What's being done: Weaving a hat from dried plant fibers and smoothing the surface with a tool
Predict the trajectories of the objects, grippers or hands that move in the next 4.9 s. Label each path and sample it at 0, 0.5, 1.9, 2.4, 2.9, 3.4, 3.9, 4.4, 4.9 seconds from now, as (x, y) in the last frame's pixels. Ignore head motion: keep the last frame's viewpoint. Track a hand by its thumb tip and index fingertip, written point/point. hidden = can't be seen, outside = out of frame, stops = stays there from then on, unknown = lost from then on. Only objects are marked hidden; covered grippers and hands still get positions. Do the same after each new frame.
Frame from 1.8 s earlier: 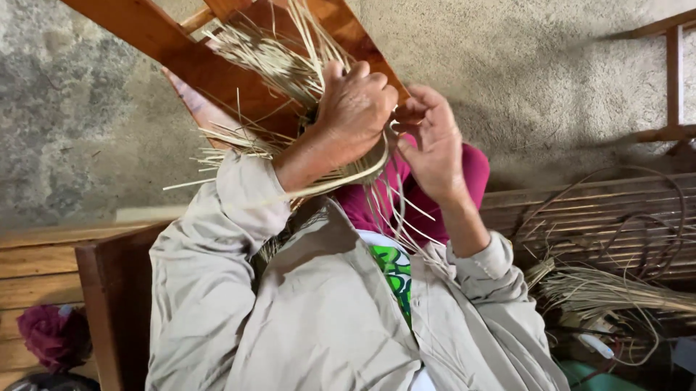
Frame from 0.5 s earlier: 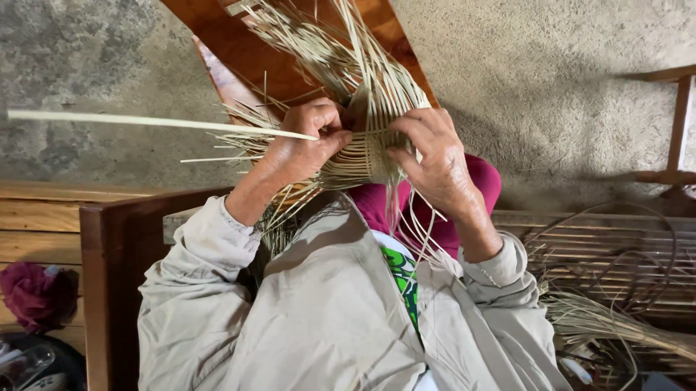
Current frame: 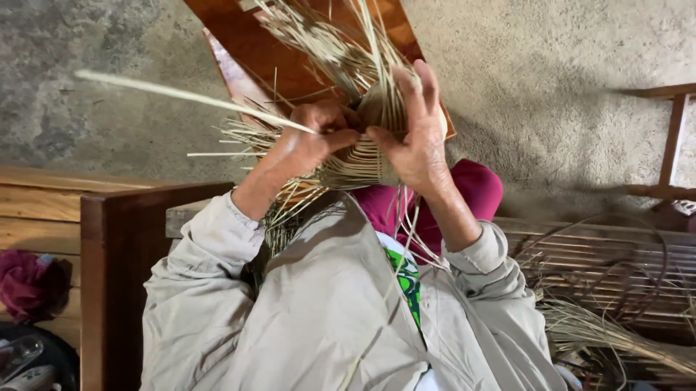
partly woven straw hat: (364, 133) (362, 134) (383, 141) (389, 137) (399, 128) (403, 129) (403, 130) (387, 148) (375, 150)
left hand: (356, 139)/(349, 138) (252, 94)/(242, 83) (373, 135)/(362, 137) (377, 133)/(357, 137) (385, 135)/(352, 135) (370, 123)/(356, 135) (374, 133)/(358, 134) (378, 132)/(363, 133) (353, 123)/(340, 115)
right hand: (367, 130)/(396, 68) (365, 129)/(396, 68) (395, 174)/(397, 137) (373, 54)/(400, 62) (430, 137)/(442, 108) (430, 65)/(431, 81) (410, 71)/(397, 58) (390, 126)/(390, 114) (388, 143)/(388, 124)

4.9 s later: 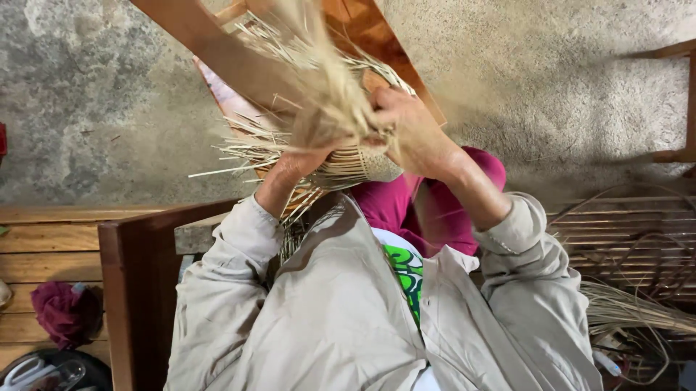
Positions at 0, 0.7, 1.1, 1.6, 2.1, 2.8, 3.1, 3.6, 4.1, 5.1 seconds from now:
left hand: (331, 126)/(318, 121) (370, 134)/(350, 131) (369, 127)/(354, 130) (376, 129)/(350, 133) (378, 126)/(343, 131) (384, 131)/(351, 132) (375, 134)/(352, 131) (390, 121)/(378, 103) (390, 118)/(383, 99) (395, 117)/(391, 103)
right hand: (364, 142)/(361, 123) (384, 134)/(378, 112) (401, 86)/(376, 87) (403, 96)/(386, 87) (412, 114)/(403, 97) (396, 119)/(393, 105) (379, 125)/(374, 90) (378, 117)/(375, 89) (392, 133)/(390, 112) (446, 84)/(428, 80)

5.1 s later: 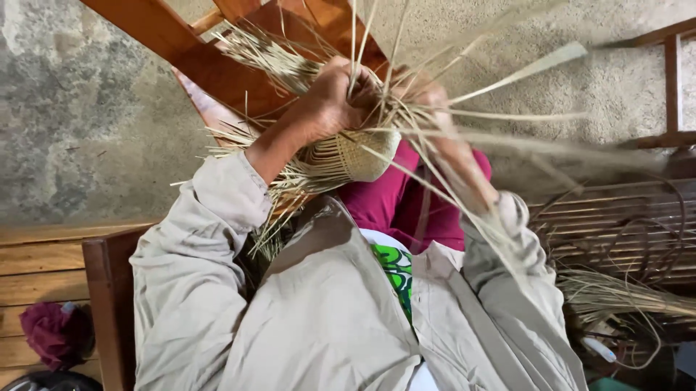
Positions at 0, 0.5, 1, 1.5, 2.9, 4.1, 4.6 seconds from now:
partly woven straw hat: (350, 146) (348, 145) (352, 145) (350, 148) (345, 133) (353, 131) (354, 129)
left hand: (377, 111)/(372, 97) (369, 115)/(367, 94) (376, 111)/(373, 94) (376, 84)/(370, 76) (296, 102)/(294, 117) (321, 107)/(323, 101) (322, 106)/(322, 99)
right hand: (426, 76)/(408, 74) (403, 122)/(388, 121) (422, 115)/(399, 114) (391, 122)/(390, 113) (390, 177)/(392, 148) (416, 137)/(406, 125) (410, 138)/(386, 113)

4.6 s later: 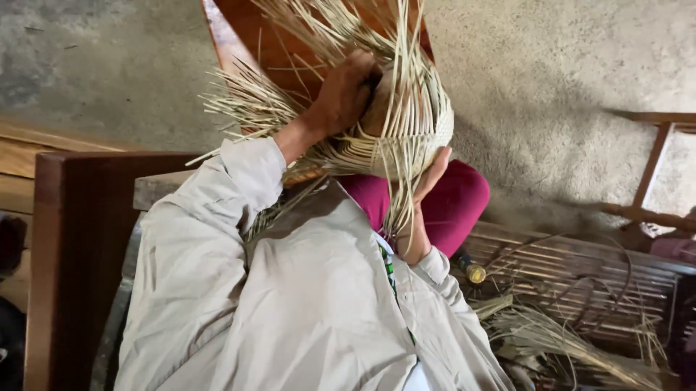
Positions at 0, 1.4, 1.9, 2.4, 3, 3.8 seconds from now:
partly woven straw hat: (394, 122) (405, 134) (404, 137) (403, 134) (409, 135) (402, 140)
left hand: (369, 86)/(371, 79) (408, 147)/(385, 109) (408, 148)/(385, 110) (405, 197)/(401, 193) (419, 149)/(399, 133) (374, 145)/(356, 143)
right hand: (449, 150)/(429, 114) (440, 156)/(437, 141) (443, 141)/(444, 139) (451, 149)/(491, 122) (421, 162)/(468, 130) (441, 184)/(401, 193)

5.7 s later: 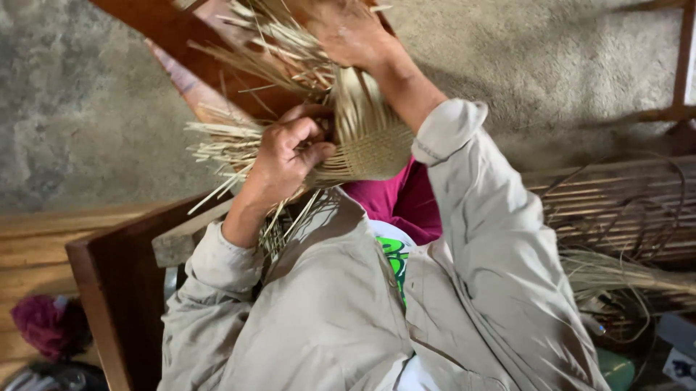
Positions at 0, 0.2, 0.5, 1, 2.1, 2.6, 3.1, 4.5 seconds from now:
partly woven straw hat: (361, 128) (364, 126) (368, 111) (361, 114) (357, 117) (358, 124) (355, 115) (359, 120)
small bottle with gold cap: (506, 224) (506, 224) (506, 224) (506, 224) (545, 167) (406, 185) hidden (401, 177)
left hand: (335, 144)/(317, 144) (335, 144)/(321, 142) (322, 136)/(314, 133) (307, 131)/(304, 119) (316, 134)/(309, 128) (329, 140)/(317, 133) (332, 143)/(321, 136) (349, 132)/(321, 116)

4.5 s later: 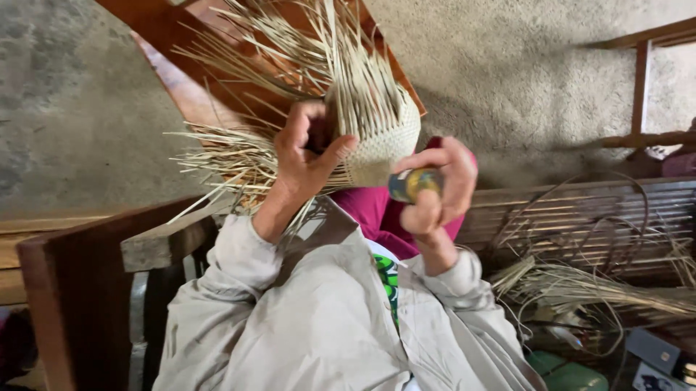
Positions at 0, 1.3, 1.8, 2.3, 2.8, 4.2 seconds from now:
partly woven straw hat: (368, 128) (373, 121) (372, 115) (371, 108) (372, 106) (372, 113)
small bottle with gold cap: (414, 186) (416, 165) (427, 145) (432, 131) (446, 115) (453, 89)
left hand: (357, 140)/(328, 123) (358, 136)/(343, 112) (363, 135)/(351, 102) (367, 130)/(357, 97) stops
right hand: (424, 193)/(449, 140) (412, 175)/(403, 150) (425, 153)/(410, 130) (440, 144)/(416, 123) (454, 125)/(430, 109) (473, 82)/(440, 79)

